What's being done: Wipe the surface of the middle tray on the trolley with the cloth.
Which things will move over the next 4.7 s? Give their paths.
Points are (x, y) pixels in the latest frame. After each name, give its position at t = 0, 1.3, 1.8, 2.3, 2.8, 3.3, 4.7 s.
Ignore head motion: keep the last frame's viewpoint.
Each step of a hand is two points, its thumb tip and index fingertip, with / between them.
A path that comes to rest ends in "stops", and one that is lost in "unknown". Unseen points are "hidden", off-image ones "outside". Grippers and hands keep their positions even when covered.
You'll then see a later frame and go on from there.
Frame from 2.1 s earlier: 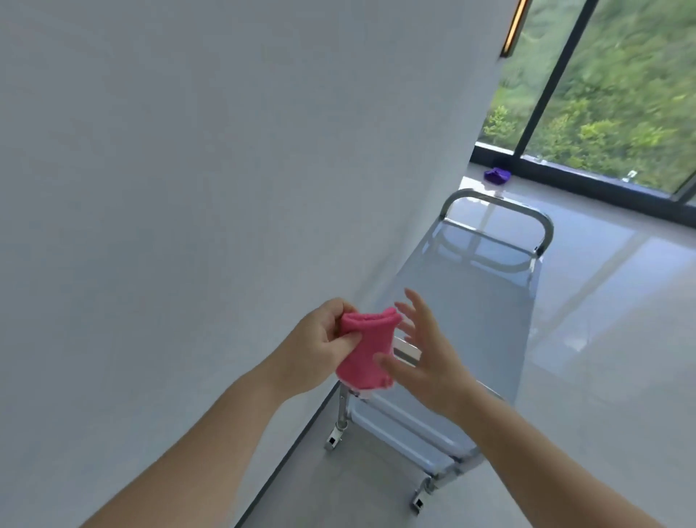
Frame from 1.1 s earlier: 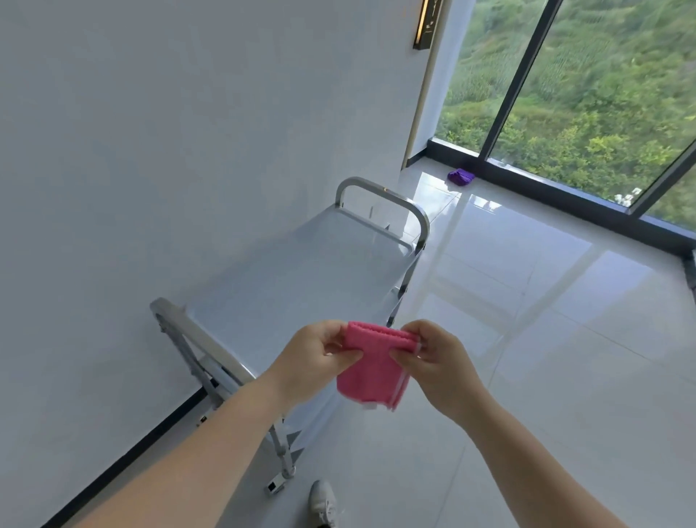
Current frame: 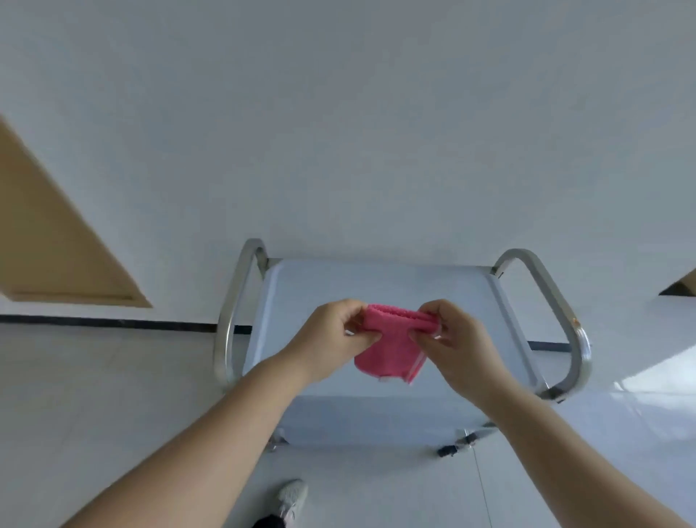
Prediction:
pink cloth: (394, 342) (263, 408) (247, 394) (239, 397) (274, 396) (289, 396) (342, 392)
left hand: (375, 333)/(383, 323) (231, 419)/(220, 405) (241, 407)/(236, 393) (240, 405)/(238, 394) (242, 407)/(235, 389) (282, 436)/(282, 420) (325, 428)/(338, 405)
right hand: (415, 334)/(415, 327) (273, 409)/(257, 396) (264, 403)/(264, 384) (245, 402)/(256, 385) (279, 401)/(289, 384) (291, 402)/(298, 380) (343, 395)/(346, 376)

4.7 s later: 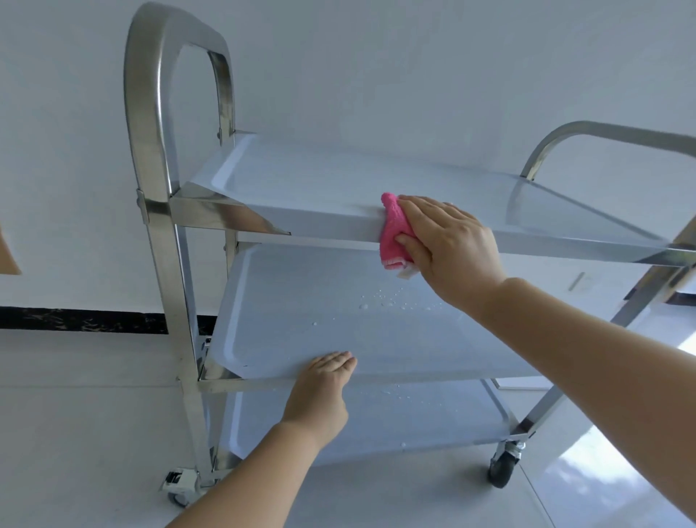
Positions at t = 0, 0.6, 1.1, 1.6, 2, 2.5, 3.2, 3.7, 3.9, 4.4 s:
pink cloth: (395, 232) (447, 242) (472, 244) (469, 245) (505, 251) (564, 255) (575, 256) (634, 261) (660, 264) (677, 265)
left hand: (333, 381)/(356, 339) (325, 389)/(349, 348) (354, 383)/(361, 346) (449, 387)/(456, 350) (441, 386)/(455, 351) (445, 390)/(450, 377) (491, 382)/(502, 351) (487, 377)/(500, 351) (490, 376)/(501, 351) (524, 379)/(542, 384)
right hand: (402, 225)/(402, 200) (456, 236)/(449, 208) (482, 240)/(474, 215) (481, 243)/(474, 222) (520, 249)/(503, 227) (580, 253)/(560, 233) (590, 257)/(573, 236) (648, 261)/(629, 233) (681, 263)/(653, 235) (689, 261)/(663, 238)

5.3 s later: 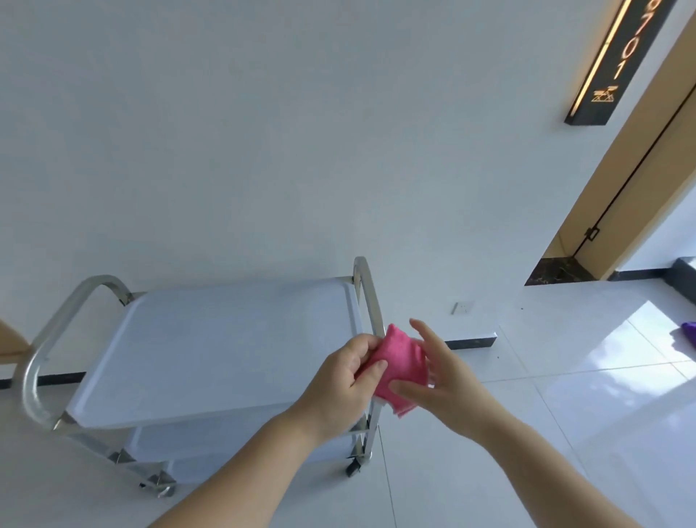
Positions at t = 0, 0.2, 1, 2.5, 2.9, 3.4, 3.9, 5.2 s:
pink cloth: (399, 368) (402, 351) (406, 248) (425, 345) (388, 381) (379, 330) (352, 292) (357, 332)
left hand: (384, 362)/(396, 354) (383, 345)/(394, 338) (393, 251)/(399, 240) (422, 396)/(419, 394) (383, 406)/(376, 404) (377, 405)/(374, 405) stops
right hand: (391, 390)/(404, 321) (400, 370)/(400, 331) (412, 257)/(411, 245) (427, 341)/(431, 341) (390, 379)/(389, 380) (381, 330)/(387, 333) (358, 302)/(351, 284) (364, 349)/(359, 323)

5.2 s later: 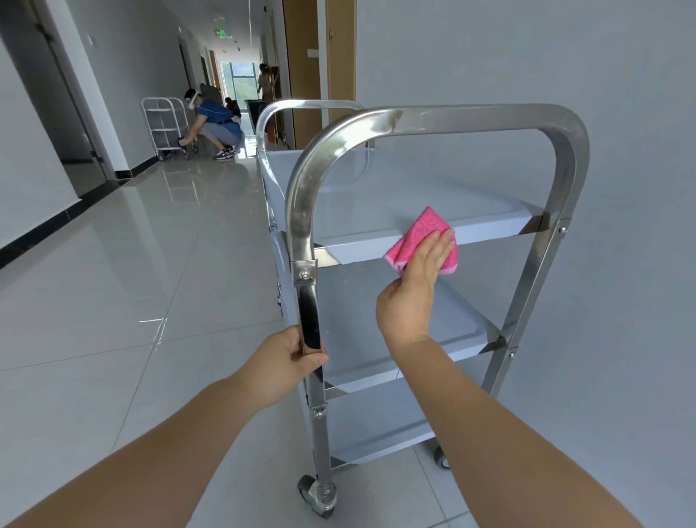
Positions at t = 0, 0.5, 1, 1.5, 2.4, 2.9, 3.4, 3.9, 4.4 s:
pink cloth: (422, 242) (373, 256) (348, 270) (368, 389) outside outside hidden hidden outside
left hand: (323, 357)/(323, 349) (324, 353)/(322, 348) (325, 354)/(323, 348) (318, 379)/(301, 395) outside outside outside outside outside
right hand: (411, 289)/(439, 233) (371, 306)/(379, 242) (364, 307)/(336, 255) (391, 391)/(365, 369) outside outside unknown

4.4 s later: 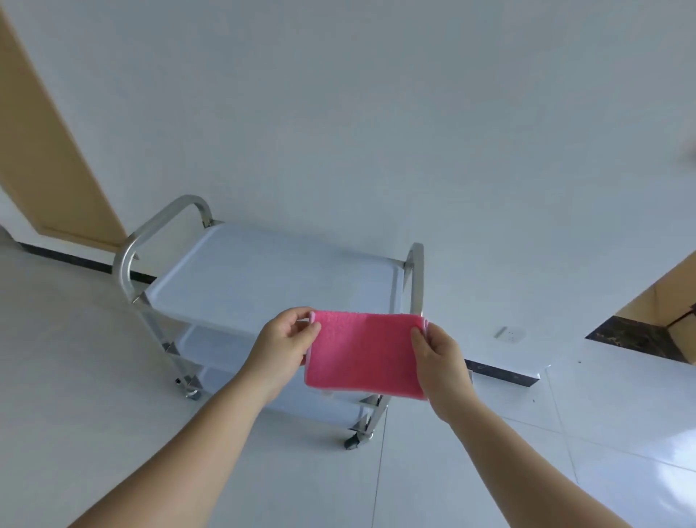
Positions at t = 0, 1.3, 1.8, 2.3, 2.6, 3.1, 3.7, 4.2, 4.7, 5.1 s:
pink cloth: (365, 354) (337, 385) (332, 385) (348, 383) (350, 380) (359, 349) (364, 322) (362, 317) (340, 343) (321, 367)
left hand: (317, 324)/(323, 316) (320, 367)/(328, 359) (308, 369)/(314, 361) (302, 380)/(306, 374) (285, 379)/(288, 381) (286, 383)/(290, 386) (287, 385)/(294, 374) (279, 378)/(287, 370) (277, 381)/(285, 374) (277, 382)/(285, 376)
right hand: (417, 329)/(408, 344) (357, 395)/(364, 380) (325, 387)/(323, 373) (339, 377)/(348, 376) (343, 377)/(347, 363) (353, 347)/(356, 336) (355, 317)/(359, 309) (357, 315)/(361, 305) (334, 340)/(336, 328) (312, 363)/(314, 347)

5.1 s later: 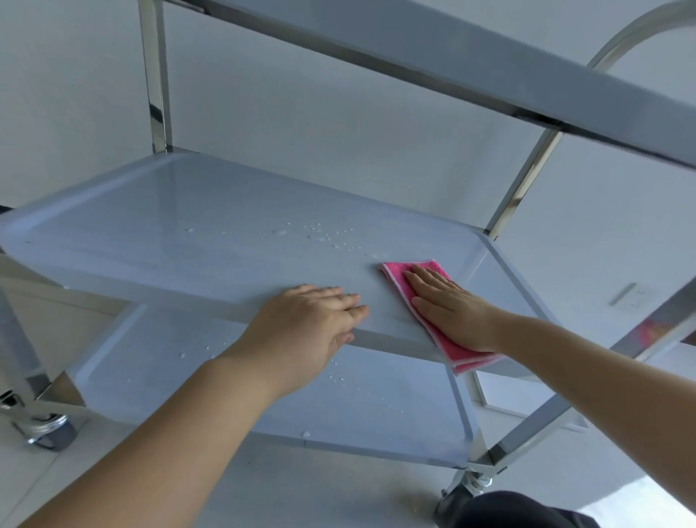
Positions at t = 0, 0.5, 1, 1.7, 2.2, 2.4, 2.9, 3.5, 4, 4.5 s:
pink cloth: (434, 310) (418, 290) (414, 243) (402, 218) (379, 227) (366, 243) (356, 280) (324, 268) (327, 221) (339, 203)
left hand: (349, 334)/(357, 325) (321, 325)/(318, 312) (311, 317)/(322, 300) (300, 306)/(315, 297) (304, 306)/(314, 298) (305, 307)/(314, 298) (311, 298)/(325, 273) (249, 298)/(260, 270) (243, 300)/(255, 287) (243, 296)/(263, 279)
right hand: (416, 297)/(408, 268) (410, 296)/(399, 259) (408, 243)/(397, 226) (387, 216)/(384, 209) (370, 235)/(363, 220) (361, 252)/(360, 241) (347, 286)/(331, 249) (296, 263)/(309, 258) (316, 226)/(305, 213) (316, 209)/(316, 192)

